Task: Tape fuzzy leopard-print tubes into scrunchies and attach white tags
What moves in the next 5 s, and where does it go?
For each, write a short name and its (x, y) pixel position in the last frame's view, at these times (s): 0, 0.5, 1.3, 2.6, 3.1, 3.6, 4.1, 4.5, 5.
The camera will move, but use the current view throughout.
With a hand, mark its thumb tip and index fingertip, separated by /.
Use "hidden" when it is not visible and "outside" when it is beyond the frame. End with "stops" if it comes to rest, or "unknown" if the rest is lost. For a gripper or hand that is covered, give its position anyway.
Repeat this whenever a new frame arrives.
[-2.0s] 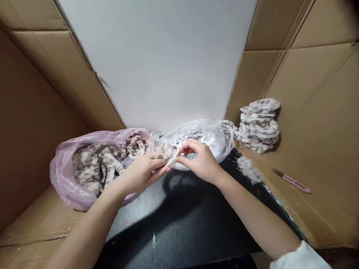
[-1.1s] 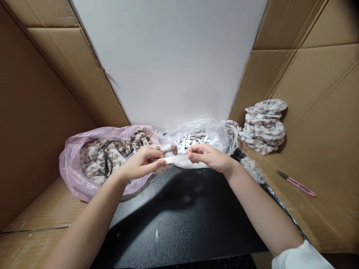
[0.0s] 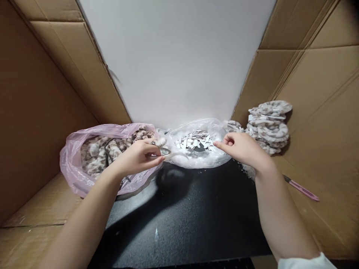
white tape roll: (160, 153) (171, 159) (128, 152) (165, 178) stops
fuzzy leopard-print tube: (158, 142) (171, 148) (131, 140) (202, 206) (200, 197) (199, 201) (201, 203) (201, 183) (216, 182)
white tape strip: (192, 152) (184, 176) (198, 198) (226, 173) (221, 186) (217, 191) (216, 194) (209, 196) (208, 177)
left hand: (164, 158)/(157, 163) (173, 165)/(166, 170) (151, 157)/(139, 168) (209, 186)/(212, 194) (205, 176)/(207, 180) (207, 179)/(199, 179) (208, 183)/(208, 180) (206, 181)/(206, 181) (212, 188)/(217, 193)
right hand: (212, 144)/(225, 148) (175, 173)/(182, 165) (197, 187)/(201, 191) (222, 166)/(218, 153) (217, 177)/(210, 167) (213, 184)/(206, 172) (208, 182)/(205, 178) (208, 186)/(205, 174) (204, 172)/(206, 176)

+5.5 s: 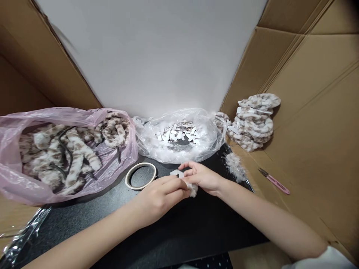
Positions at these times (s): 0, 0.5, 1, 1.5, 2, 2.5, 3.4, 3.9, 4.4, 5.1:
fuzzy leopard-print tube: (190, 188) (188, 181) (173, 194) (172, 197) (178, 205) (187, 179) (189, 172) (182, 184) (182, 188) (175, 191)
white tape strip: (177, 174) (177, 165) (175, 168) (176, 172) (179, 190) (183, 192) (182, 159) (181, 162) (179, 165) (173, 169)
left hand: (186, 197)/(194, 200) (186, 185)/(186, 187) (184, 177)/(180, 177) (182, 176)/(175, 187) (183, 179)/(183, 189) (182, 180)/(182, 185) (179, 176)/(186, 175) (179, 172)/(182, 175) (179, 174)/(174, 173) (176, 166)/(173, 177)
right hand: (181, 183)/(180, 170) (177, 172)/(183, 158) (176, 174)/(181, 160) (180, 177)/(181, 167) (189, 185)/(188, 190) (185, 166)/(185, 172) (176, 169)/(182, 153) (178, 165)/(184, 150) (176, 168)/(182, 153) (177, 169)/(176, 164)

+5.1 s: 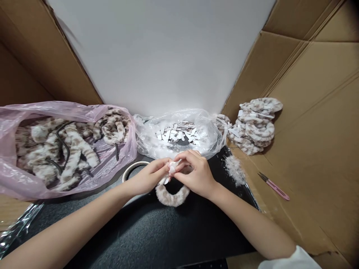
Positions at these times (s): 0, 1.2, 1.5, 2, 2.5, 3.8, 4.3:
fuzzy leopard-print tube: (173, 191) (181, 170) (187, 180) (187, 173) (186, 179) (179, 183) (181, 182)
left hand: (175, 166)/(171, 178) (173, 172)/(174, 172) (173, 178)/(180, 177) (174, 174)/(174, 173) (177, 181)/(178, 181) (176, 167)/(168, 169) (177, 167)/(171, 170)
right hand: (176, 169)/(175, 164) (178, 157)/(176, 156) (173, 170)/(173, 173) (175, 169)/(179, 155) (175, 173)/(176, 160) (179, 169)/(180, 160) (176, 173)/(180, 158)

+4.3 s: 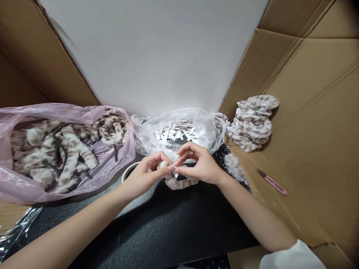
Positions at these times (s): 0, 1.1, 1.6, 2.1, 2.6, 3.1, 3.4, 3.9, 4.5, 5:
fuzzy leopard-print tube: (181, 181) (175, 190) (179, 189) (176, 206) (181, 198) (191, 195) (196, 204) (198, 205) (197, 203) (194, 206)
white tape strip: (174, 172) hidden (180, 164) (175, 170) (176, 169) (182, 177) hidden hidden hidden hidden
pink thread snips: (273, 182) (273, 182) (273, 182) (273, 182) (273, 182) (273, 182) (273, 182) (271, 176) (215, 191) (201, 196)
left hand: (176, 166)/(170, 169) (173, 164)/(167, 173) (169, 172)/(174, 163) (171, 169)/(166, 181) (174, 170)/(175, 184) (181, 180)/(181, 169) (190, 197)/(195, 196) (190, 197)/(194, 193) (190, 195)/(193, 191) (191, 196)/(195, 186)
right hand: (176, 172)/(179, 157) (177, 165)/(168, 165) (178, 167)/(179, 160) (177, 173)/(180, 169) (179, 168)/(180, 164) (183, 169)/(183, 173) (228, 170)/(227, 170) (271, 177)/(270, 177) (221, 194)/(214, 195) (204, 203)/(201, 194)

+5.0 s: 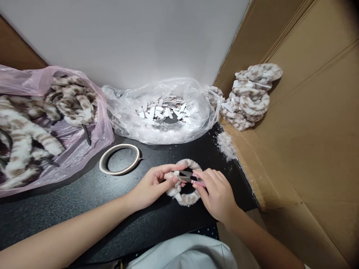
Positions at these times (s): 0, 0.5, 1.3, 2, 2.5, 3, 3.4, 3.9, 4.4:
fuzzy leopard-print tube: (185, 187) (185, 186) (185, 185) (185, 185) (185, 185) (189, 183) (191, 182) (184, 188) (184, 190)
pink thread snips: (192, 179) (193, 179) (191, 177) (189, 177) (189, 177) (248, 149) (252, 152) (259, 156) (259, 156)
left hand: (182, 179)/(186, 168) (181, 178)/(186, 167) (181, 178)/(186, 167) (181, 179)/(186, 167) (182, 181)/(187, 169) (183, 184)/(188, 170) (181, 189)/(189, 171) (181, 187)/(188, 172) (182, 186)/(187, 177)
right hand: (195, 183)/(193, 174) (197, 182)/(194, 175) (194, 182)/(192, 173) (192, 180)/(190, 178) (195, 180)/(192, 177) (245, 153)/(242, 151) (234, 155)/(236, 146) (181, 182)/(174, 184) (179, 184)/(175, 184)

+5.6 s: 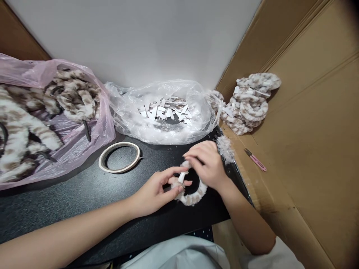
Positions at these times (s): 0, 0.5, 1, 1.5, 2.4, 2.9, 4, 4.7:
fuzzy leopard-print tube: (190, 188) (186, 185) (183, 186) (182, 193) (181, 193) (180, 198) (178, 203) (176, 201)
left hand: (184, 187)/(187, 174) (172, 174)/(180, 163) (173, 168)/(180, 164) (176, 173)/(177, 164) (177, 170)/(173, 168) (179, 175)/(172, 174) (181, 178)/(175, 176) (177, 178)/(174, 174)
right hand: (188, 155)/(185, 159) (226, 143)/(226, 143) (205, 148)/(204, 146) (179, 166)/(180, 170) (179, 166)/(177, 168) (178, 166)/(181, 169) (173, 169)/(178, 171) (173, 169)/(179, 171)

